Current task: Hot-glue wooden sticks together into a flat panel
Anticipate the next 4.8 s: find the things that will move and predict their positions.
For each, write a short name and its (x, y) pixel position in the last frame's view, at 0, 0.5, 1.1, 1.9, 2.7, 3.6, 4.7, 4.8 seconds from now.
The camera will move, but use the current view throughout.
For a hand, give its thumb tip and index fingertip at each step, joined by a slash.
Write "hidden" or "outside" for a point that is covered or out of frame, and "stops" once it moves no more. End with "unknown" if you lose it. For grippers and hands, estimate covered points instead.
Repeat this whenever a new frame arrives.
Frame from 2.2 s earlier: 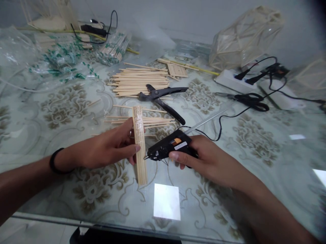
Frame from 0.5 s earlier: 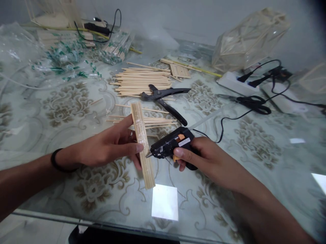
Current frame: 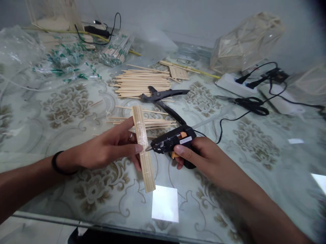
black hot glue gun: (176, 140) (175, 142) (175, 146) (182, 139) (180, 139) (173, 169) (175, 143) (175, 142)
panel of glued wooden sticks: (144, 148) (140, 140) (136, 133) (136, 142) (139, 169) (137, 162) stops
left hand: (146, 149)/(160, 128) (142, 137)/(153, 113) (140, 131)/(148, 106) (142, 137)/(146, 122) (144, 139)/(139, 131) (143, 134)/(137, 125) stops
right hand: (170, 145)/(179, 166) (169, 147)/(178, 167) (166, 154)/(178, 168) (172, 143)/(183, 160) (171, 145)/(178, 159) (161, 175)/(169, 175) (167, 147)/(169, 150) (167, 146)/(169, 147)

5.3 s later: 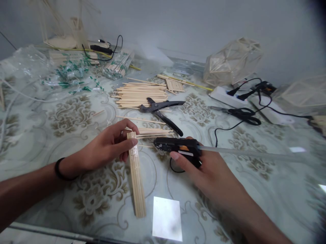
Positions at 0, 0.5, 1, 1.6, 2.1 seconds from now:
black hot glue gun: (178, 146) (191, 141) (196, 139) (217, 132) (234, 125)
panel of glued wooden sticks: (137, 174) (145, 165) (153, 149) (151, 138) (159, 155)
left hand: (142, 142)/(137, 136) (138, 131)/(135, 129) (136, 126)/(128, 128) (128, 124)/(123, 123) (143, 164)/(144, 154)
right hand: (170, 151)/(168, 153) (173, 146)/(173, 159) (175, 147)/(173, 155) (184, 141)/(187, 142) (198, 131)/(199, 135)

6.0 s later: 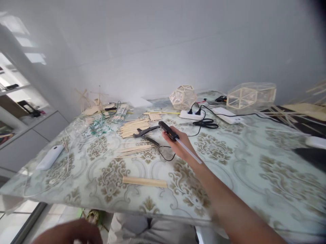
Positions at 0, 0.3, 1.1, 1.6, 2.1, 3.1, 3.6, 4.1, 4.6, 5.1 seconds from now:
black hot glue gun: hidden (165, 136) (163, 142) (164, 142) (164, 142) (192, 127) (174, 147) (171, 156) (169, 149) (168, 153)
panel of glued wooden sticks: (145, 182) (145, 182) (145, 182) (145, 182) (145, 182) (148, 175) (152, 167) stops
single thin wooden stick: hidden hidden (142, 147) (133, 155) (143, 171) (149, 171) (151, 164) hidden hidden hidden
left hand: (98, 230)/(104, 221) (120, 159)/(120, 155) (129, 152)/(130, 152) (129, 149)/(128, 147) (134, 168)/(135, 173) (140, 173)/(148, 175) (140, 168)/(150, 170) stops

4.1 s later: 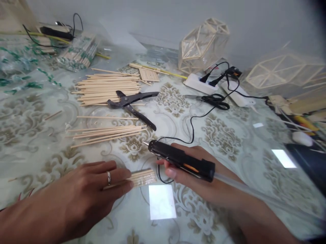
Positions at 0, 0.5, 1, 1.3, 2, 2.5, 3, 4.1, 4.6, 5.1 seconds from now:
black hot glue gun: (182, 161) (181, 148) (175, 153) (172, 155) (169, 163) (173, 170) (169, 175) stops
left hand: (112, 184)/(134, 189) (109, 185)/(136, 192) (108, 186)/(135, 191) (111, 186)/(138, 191) (114, 184)/(137, 188) (118, 188)/(137, 189) (122, 194)/(134, 190) (124, 191)/(136, 189) (121, 188)/(137, 188) (122, 188)/(137, 188)
right hand: (159, 170)/(169, 174) (163, 159)/(168, 171) unknown

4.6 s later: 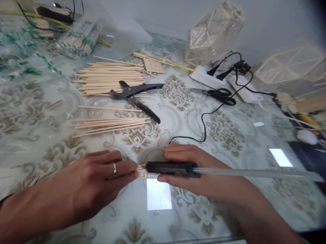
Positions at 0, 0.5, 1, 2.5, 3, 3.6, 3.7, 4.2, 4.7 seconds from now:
black hot glue gun: (172, 169) (174, 168) (176, 167) (183, 162) (185, 161) (187, 160) stops
right hand: (155, 178)/(176, 180) (157, 177)/(175, 182) (160, 177)/(171, 180) (169, 171)/(176, 161) (170, 169)/(188, 167) (171, 169)/(193, 167) (171, 169)/(194, 168) (173, 169)/(190, 168) (173, 169)/(188, 167)

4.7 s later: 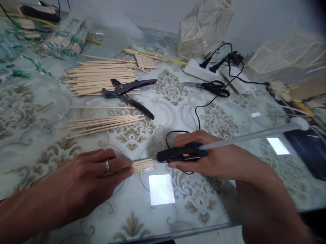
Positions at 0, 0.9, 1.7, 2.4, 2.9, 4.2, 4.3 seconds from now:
black hot glue gun: (181, 153) (182, 155) (182, 139) (165, 158) (164, 158) (160, 158) (160, 159)
left hand: (115, 173)/(135, 175) (117, 173)/(135, 176) (115, 173)/(134, 175) (116, 174)/(134, 174) (117, 174)/(136, 174) (117, 174)/(130, 180) (116, 172)/(131, 180)
right hand: (167, 163)/(182, 161) (169, 166)/(183, 163) (164, 149)/(172, 149) (155, 165)/(166, 161) (158, 166)/(166, 162) (155, 165)/(162, 161) (155, 164)/(163, 161)

